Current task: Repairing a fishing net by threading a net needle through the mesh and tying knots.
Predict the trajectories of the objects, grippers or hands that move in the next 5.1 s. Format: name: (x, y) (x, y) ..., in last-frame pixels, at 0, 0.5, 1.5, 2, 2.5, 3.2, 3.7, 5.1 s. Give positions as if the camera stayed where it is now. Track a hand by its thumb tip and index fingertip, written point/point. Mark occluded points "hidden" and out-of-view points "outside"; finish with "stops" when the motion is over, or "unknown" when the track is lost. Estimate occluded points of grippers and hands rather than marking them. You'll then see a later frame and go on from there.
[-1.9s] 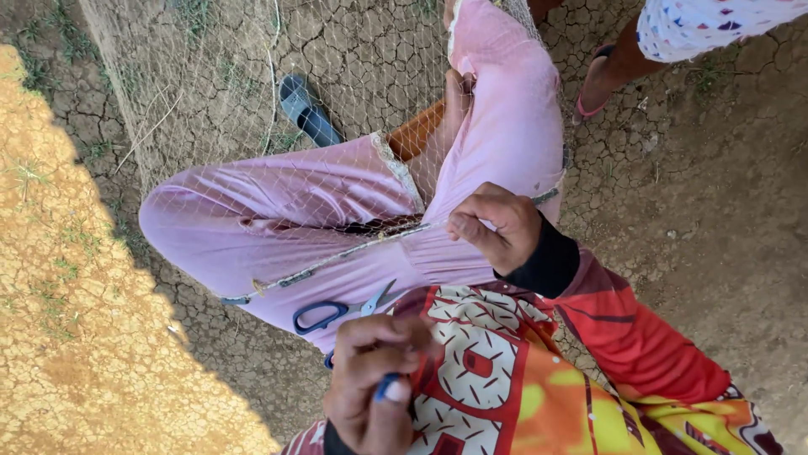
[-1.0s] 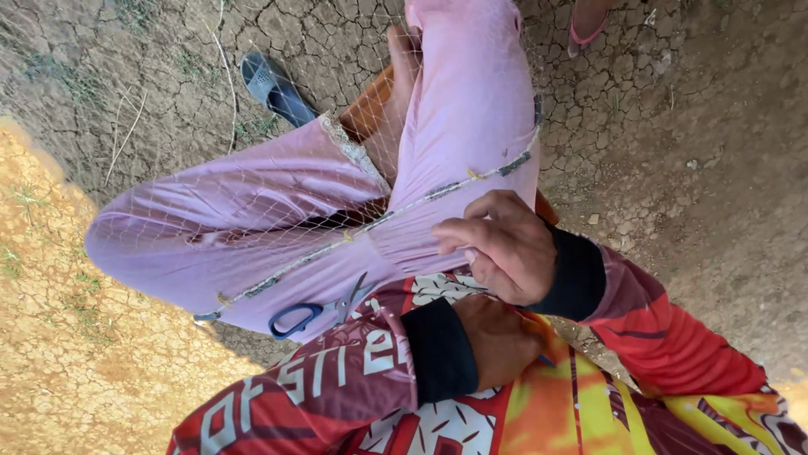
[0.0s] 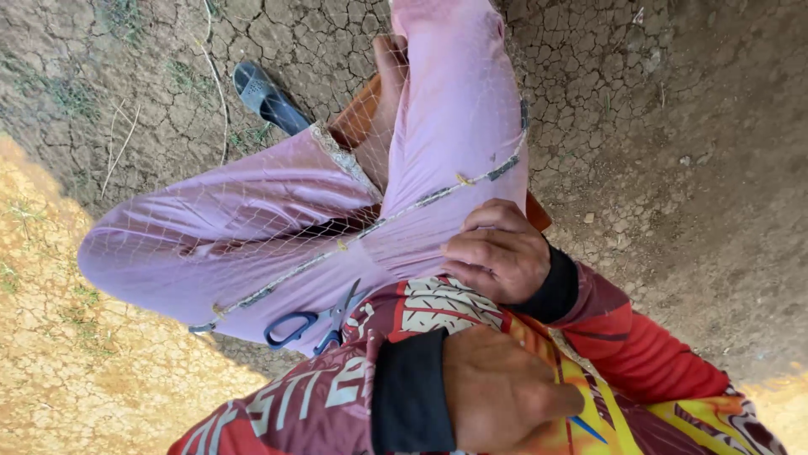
blue net needle: (585, 427) (347, 248) (380, 268) (340, 377) (442, 436) (117, 306) (348, 231) (334, 278)
fishing net with weighted rope: (284, 171) (246, 181) (242, 191) (240, 203) (235, 206) (265, 189) stops
left hand: (537, 422)/(544, 409) (336, 253)/(319, 217) (383, 279)/(375, 250) (348, 389)/(342, 344) (413, 431)/(417, 416) (215, 273)/(219, 248) (325, 241)/(323, 222) (342, 292)/(334, 263)
right hand: (442, 259)/(449, 249) (425, 240)/(429, 233) (402, 258)/(405, 249) (401, 258)/(402, 248) (410, 311)/(396, 307) (413, 263)/(406, 256) (415, 269)/(407, 261) (403, 269)/(397, 270)

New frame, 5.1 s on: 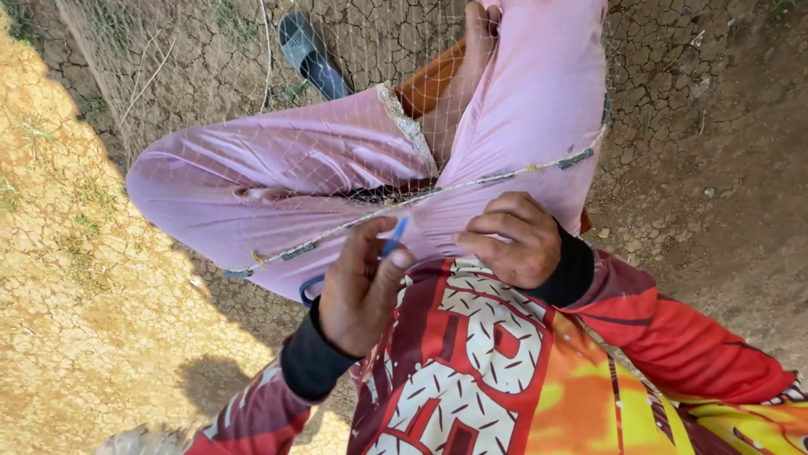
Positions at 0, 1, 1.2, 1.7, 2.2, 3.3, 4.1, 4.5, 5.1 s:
blue net needle: (394, 238) (445, 301) (455, 316) (490, 348) (489, 354) (513, 358) (480, 384) (460, 382) (416, 258)
fishing net with weighted rope: (341, 126) (315, 142) (309, 143) (323, 135) (335, 135) (349, 125) (338, 123) (322, 132) (305, 131)
left hand: (403, 254)/(393, 223) (450, 281)/(453, 277) (449, 297)/(451, 291) (470, 336)/(476, 328) (469, 350)/(483, 334) (480, 344)/(496, 336) (476, 358)/(497, 353) (450, 378)/(474, 369) (405, 265)/(388, 244)
right hand: (468, 240)/(457, 241) (455, 237)/(453, 237) (455, 234)/(451, 233) (464, 246)/(461, 238) (477, 259)/(473, 237) (499, 269)/(471, 234) (471, 256)/(485, 232) (485, 261)/(497, 245) (474, 235)/(477, 176)

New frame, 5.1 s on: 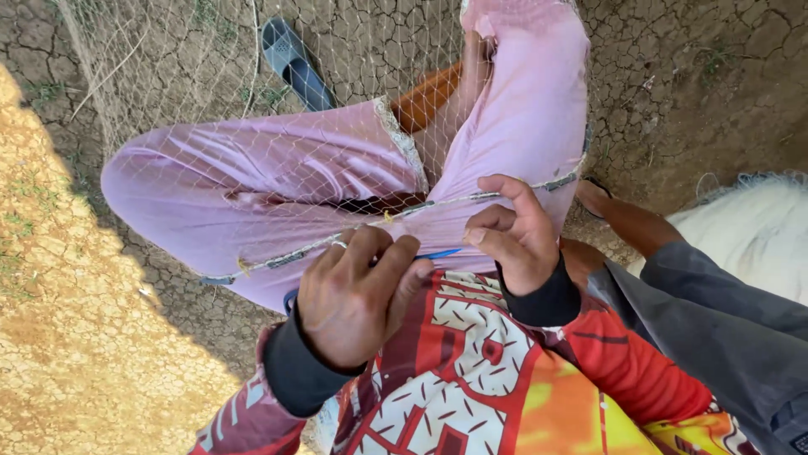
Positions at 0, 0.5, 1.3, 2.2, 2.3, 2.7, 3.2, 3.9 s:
blue net needle: (436, 255) (426, 236) (402, 229) (426, 216) (431, 210) (362, 202) (185, 207) (80, 250)
fishing net with weighted rope: (322, 126) (308, 139) (304, 138) (303, 139) (303, 140) (294, 140) (299, 137) (306, 136)
left hand: (425, 261)/(409, 240) (410, 247)/(414, 226) (389, 235)/(383, 201) (421, 235)/(419, 191) (434, 227)/(430, 186) (378, 208)/(376, 184) (215, 233)/(220, 214) (110, 271)/(96, 250)
right hand: (479, 239)/(484, 184) (461, 238)/(484, 172) (455, 224)/(483, 160) (438, 226)/(487, 163) (433, 226)/(475, 166) (427, 214)/(445, 168) (438, 222)/(441, 177) (443, 220)/(440, 184)

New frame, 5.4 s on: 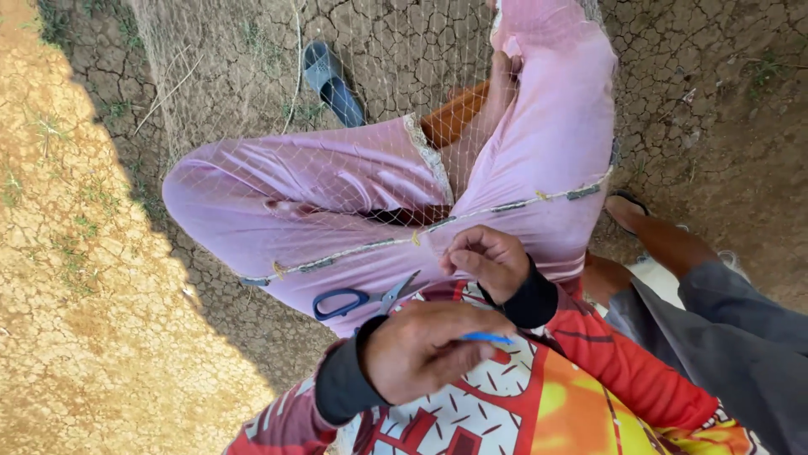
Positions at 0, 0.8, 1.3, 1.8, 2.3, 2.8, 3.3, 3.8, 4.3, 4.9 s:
blue net needle: (482, 337) (389, 247) (369, 241) (399, 296) (455, 307) (486, 281) (419, 294) (482, 378) (491, 380) (538, 378)
fishing net with weighted rope: (360, 139) (360, 136) (361, 142) (356, 146) (368, 144) (371, 141) (383, 145) stops
left hand: (483, 354)/(506, 331) (411, 248)/(405, 256) (393, 241)/(388, 250) (414, 300)/(416, 292) (442, 315)/(447, 317) (480, 290)/(483, 268) (429, 318)/(426, 289) (475, 391)/(497, 369) (483, 390)/(505, 367) (509, 388)/(539, 367)
right hand: (460, 258)/(455, 253) (466, 274)/(461, 260) (478, 240)/(472, 241) (454, 265)/(448, 261) (511, 252)/(473, 285) (514, 240)/(464, 272) (464, 278)/(445, 271) (453, 278)/(448, 267) (454, 280)/(453, 268) (469, 279)/(466, 270)

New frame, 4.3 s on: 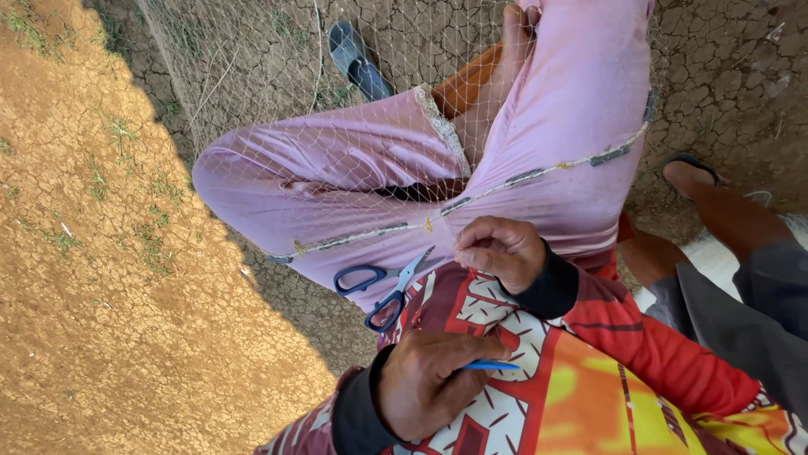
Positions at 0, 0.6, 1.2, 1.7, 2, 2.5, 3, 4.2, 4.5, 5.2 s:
blue net needle: (487, 367) (540, 363) (550, 184) (450, 252) (466, 241) (479, 364) (418, 323) (520, 371) (513, 327) (413, 272)
fishing net with weighted rope: (385, 120) (380, 121) (366, 114) (388, 116) (385, 114) (384, 111) (379, 121) (372, 115) (371, 109) (356, 120)
left hand: (478, 376)/(502, 354) (498, 377)/(530, 357) (521, 189)/(486, 193) (427, 263)/(432, 250) (454, 256)/(455, 241) (493, 352)/(489, 323) (432, 345)/(433, 311) (474, 377)/(510, 354) (465, 326)/(489, 310) (391, 273)/(405, 263)
right hand: (468, 260)/(466, 248) (478, 260)/(474, 251) (495, 250)/(486, 249) (486, 249)/(483, 248) (475, 249)/(475, 253) (467, 250)/(465, 242) (464, 262)/(463, 254) (475, 251)/(472, 245) (477, 219)/(474, 219) (439, 185)/(430, 161)

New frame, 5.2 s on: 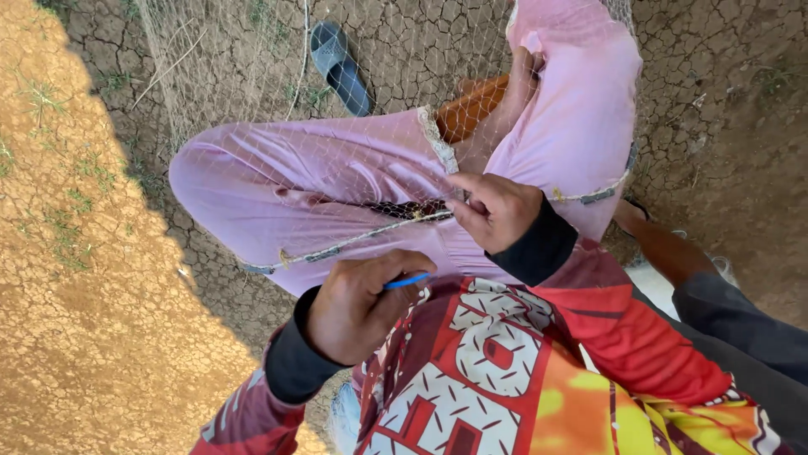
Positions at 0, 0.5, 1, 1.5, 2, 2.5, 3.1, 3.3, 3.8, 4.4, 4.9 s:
blue net needle: (405, 282) (384, 214) (444, 307) (513, 414) stops
blue-handled scissors: (374, 291) (374, 291) (374, 291) (374, 291) (387, 291) (372, 335) (355, 346) (361, 349) (399, 341) (403, 340) (394, 320)
fishing net with weighted rope: (379, 126) (365, 115) (357, 97) (365, 96) (366, 121) (363, 117) (358, 118) (359, 114) (358, 124) (358, 127) (365, 129)
left hand: (417, 282)/(433, 273) (374, 204)/(370, 173) (469, 328)/(490, 325) (467, 327)/(428, 295) (373, 298)/(368, 265) (351, 365)/(352, 297) (341, 381)/(377, 327) (350, 376)/(383, 319) (385, 361)/(404, 314) (390, 360)/(405, 313) (377, 346)/(396, 276)
right hand: (452, 200)/(448, 176) (473, 159)/(470, 152) (528, 176)/(523, 166) (482, 176)/(474, 158) (461, 197)/(451, 183) (466, 203)/(460, 197) (470, 207)/(463, 188) (496, 201)/(478, 178) (490, 189)/(486, 169) (459, 192)/(450, 160) (463, 204)/(455, 196)

